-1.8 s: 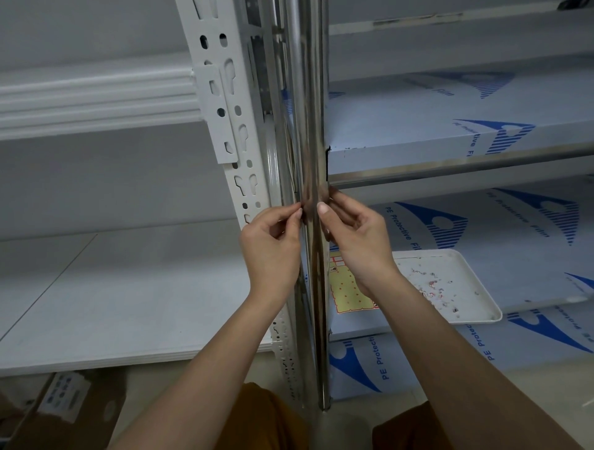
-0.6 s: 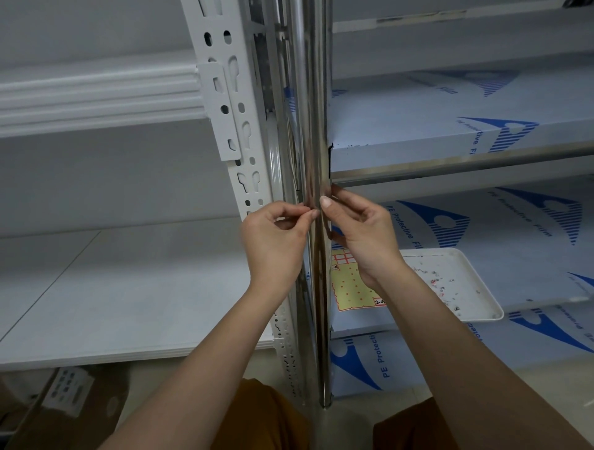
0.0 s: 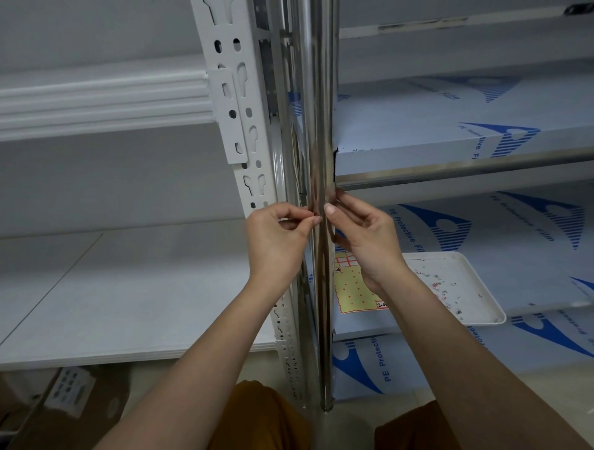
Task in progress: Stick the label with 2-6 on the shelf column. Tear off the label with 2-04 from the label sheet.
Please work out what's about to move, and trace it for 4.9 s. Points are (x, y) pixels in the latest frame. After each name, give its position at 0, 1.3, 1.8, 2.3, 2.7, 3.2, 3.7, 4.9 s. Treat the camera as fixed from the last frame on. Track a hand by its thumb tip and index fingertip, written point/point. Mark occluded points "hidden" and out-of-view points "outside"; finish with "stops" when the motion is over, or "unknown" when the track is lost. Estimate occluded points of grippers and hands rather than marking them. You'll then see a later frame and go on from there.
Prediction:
left hand: (320, 216)/(319, 214) (321, 215)/(320, 214) (321, 214)/(320, 214) (321, 215)/(320, 215) (312, 210)/(313, 209) (362, 247)/(368, 243) (365, 263)/(377, 282) (402, 291)/(419, 302)
right hand: (327, 210)/(328, 190) (328, 208)/(327, 191) (328, 213)/(330, 193) (327, 207)/(330, 194) (328, 209)/(330, 194) (367, 253)/(375, 225) (404, 262)/(396, 248) (408, 294)/(405, 295)

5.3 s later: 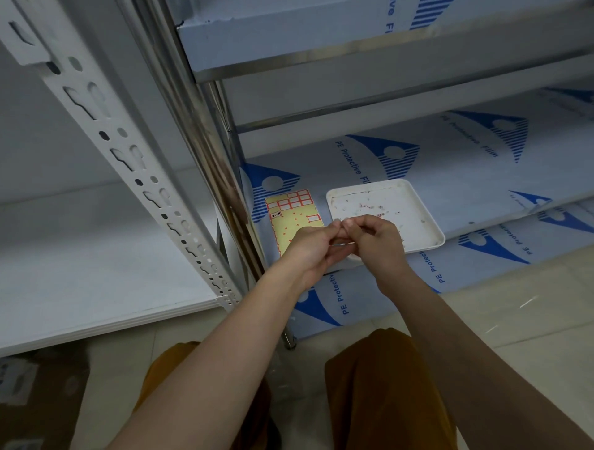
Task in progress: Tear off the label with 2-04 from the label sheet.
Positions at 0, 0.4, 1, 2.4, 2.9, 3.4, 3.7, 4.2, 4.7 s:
yellow label sheet: (295, 221) (295, 221) (295, 221) (297, 221) (301, 229) (300, 244) (299, 247) (297, 249) (296, 260)
red-bordered label marked 2-04: hidden hidden hidden (324, 243) (328, 256) (330, 271) (327, 272) (325, 255) (330, 252)
left hand: (338, 224)/(355, 232) (348, 232)/(361, 229) (313, 224)/(326, 229) (316, 253)/(309, 234) (312, 263)/(310, 248) (306, 276)/(307, 262) (298, 277)/(305, 268) (312, 262)/(321, 288) (328, 258)/(329, 258)
right hand: (346, 221)/(338, 224) (344, 229)/(344, 224) (397, 207)/(385, 224) (360, 219)/(354, 220) (345, 248)/(329, 244) (338, 280)/(330, 261) (341, 275)/(332, 275) (335, 251)/(331, 253) (345, 255)/(338, 251)

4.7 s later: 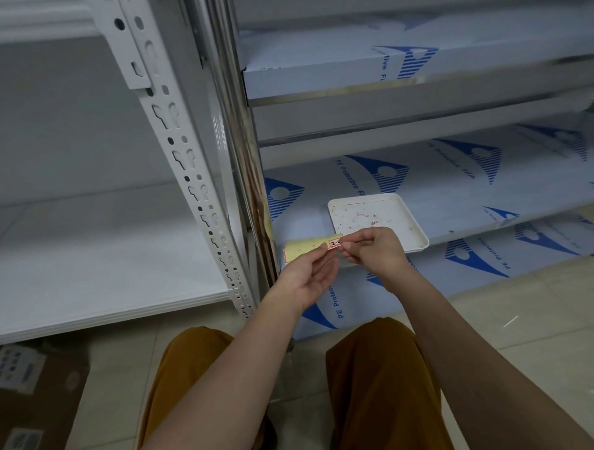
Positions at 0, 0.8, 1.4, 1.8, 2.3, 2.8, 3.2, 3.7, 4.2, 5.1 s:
yellow label sheet: (306, 249) (319, 236) (309, 231) (305, 231) (305, 230) (304, 231) (303, 230) (305, 231) (304, 228) (313, 223)
red-bordered label marked 2-04: (334, 243) (343, 234) (337, 228) (338, 228) hidden hidden hidden hidden hidden (343, 228)
left hand: (332, 248)/(333, 250) (336, 241)/(332, 237) (335, 238)/(327, 227) (337, 236)/(331, 225) (338, 237)/(327, 223) stops
right hand: (346, 246)/(340, 243) (352, 234)/(353, 225) (342, 227)/(339, 223) (340, 225)/(339, 226) (341, 226)/(340, 227) (340, 230)/(339, 230) (341, 227)/(339, 228) (340, 231)/(342, 234) (338, 226)/(338, 229) (348, 224)/(344, 228)

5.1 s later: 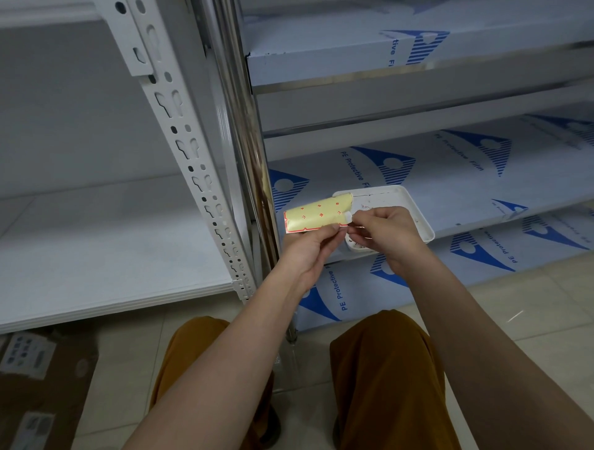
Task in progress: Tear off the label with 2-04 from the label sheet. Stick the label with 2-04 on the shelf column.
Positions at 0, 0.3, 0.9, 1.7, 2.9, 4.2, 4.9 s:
yellow label sheet: (317, 214) (321, 218) (322, 221) (352, 242) (338, 235) (312, 228) (312, 228)
red-bordered label marked 2-04: (348, 219) (348, 219) (349, 218) (343, 225) (320, 203) (311, 207) (296, 191)
left hand: (340, 228)/(331, 212) (338, 226)/(331, 215) (340, 227)/(333, 218) (340, 221)/(340, 219) (316, 209)/(316, 202) (300, 213)/(305, 204) (283, 197)/(291, 186)
right hand: (352, 216)/(349, 220) (357, 211)/(353, 214) (359, 205)/(352, 213) (347, 214)/(346, 215) (347, 202)/(341, 210) (336, 206)/(331, 209) (302, 185)/(301, 186)

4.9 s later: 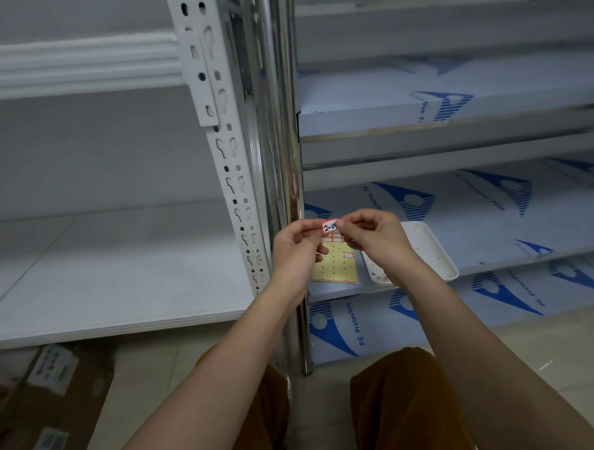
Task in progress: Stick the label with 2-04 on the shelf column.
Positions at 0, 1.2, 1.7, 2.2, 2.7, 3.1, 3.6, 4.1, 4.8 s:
red-bordered label marked 2-04: (330, 226) (292, 178) (292, 172) (291, 165) stops
left hand: (319, 232)/(327, 222) (288, 178)/(285, 174) (288, 173)/(283, 168) (285, 167)/(282, 163) (287, 165)/(282, 162) (287, 165)/(282, 162) (286, 164)/(283, 162) (287, 165)/(282, 162) (288, 181)/(285, 150)
right hand: (337, 222)/(336, 222) (299, 175)/(298, 175) (301, 170)/(301, 168) (300, 163)/(299, 161) (302, 164)/(300, 161) (301, 165)/(300, 161) (301, 164)/(300, 161) (299, 163)/(299, 158) (293, 158)/(287, 151)

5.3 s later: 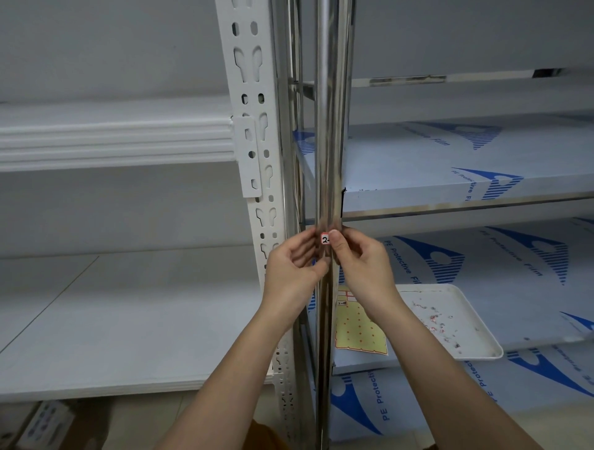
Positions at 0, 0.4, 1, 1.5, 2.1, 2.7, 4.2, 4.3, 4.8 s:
left hand: (332, 259)/(322, 225) (328, 256)/(317, 227) (332, 263)/(318, 227) (332, 262)/(316, 228) (339, 244)/(317, 218) (333, 236)/(334, 232) (325, 232)/(336, 232) (325, 233)/(337, 233) (316, 232)/(333, 232)
right hand: (332, 231)/(323, 227) (325, 231)/(322, 233) (343, 223)/(319, 233) (349, 223)/(321, 230) (352, 229)/(324, 233) (350, 235)/(326, 234) (333, 228)/(319, 228) (334, 229)/(318, 229) (342, 229)/(317, 236)

